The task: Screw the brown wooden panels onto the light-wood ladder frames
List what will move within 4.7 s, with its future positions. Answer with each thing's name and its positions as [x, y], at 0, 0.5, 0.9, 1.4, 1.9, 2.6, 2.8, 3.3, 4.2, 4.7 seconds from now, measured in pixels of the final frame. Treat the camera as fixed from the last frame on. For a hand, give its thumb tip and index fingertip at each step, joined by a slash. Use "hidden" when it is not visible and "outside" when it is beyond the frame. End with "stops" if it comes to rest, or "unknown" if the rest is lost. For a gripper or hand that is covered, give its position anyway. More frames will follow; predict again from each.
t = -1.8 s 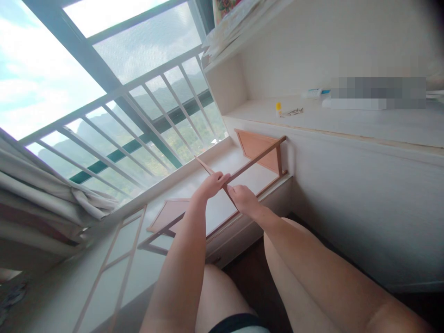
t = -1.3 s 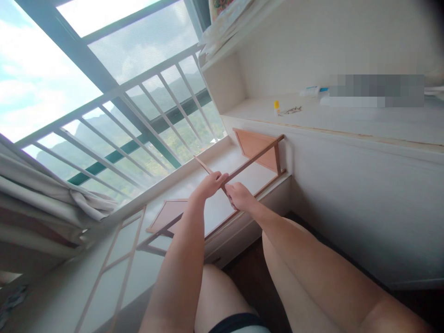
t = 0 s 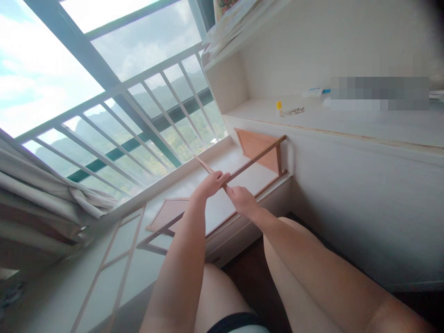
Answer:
right hand: [227, 186]/[230, 200] [228, 185]/[234, 195] [229, 186]/[238, 194] [228, 186]/[232, 201] [226, 187]/[231, 195] [228, 185]/[236, 195] [226, 186]/[233, 198] stops

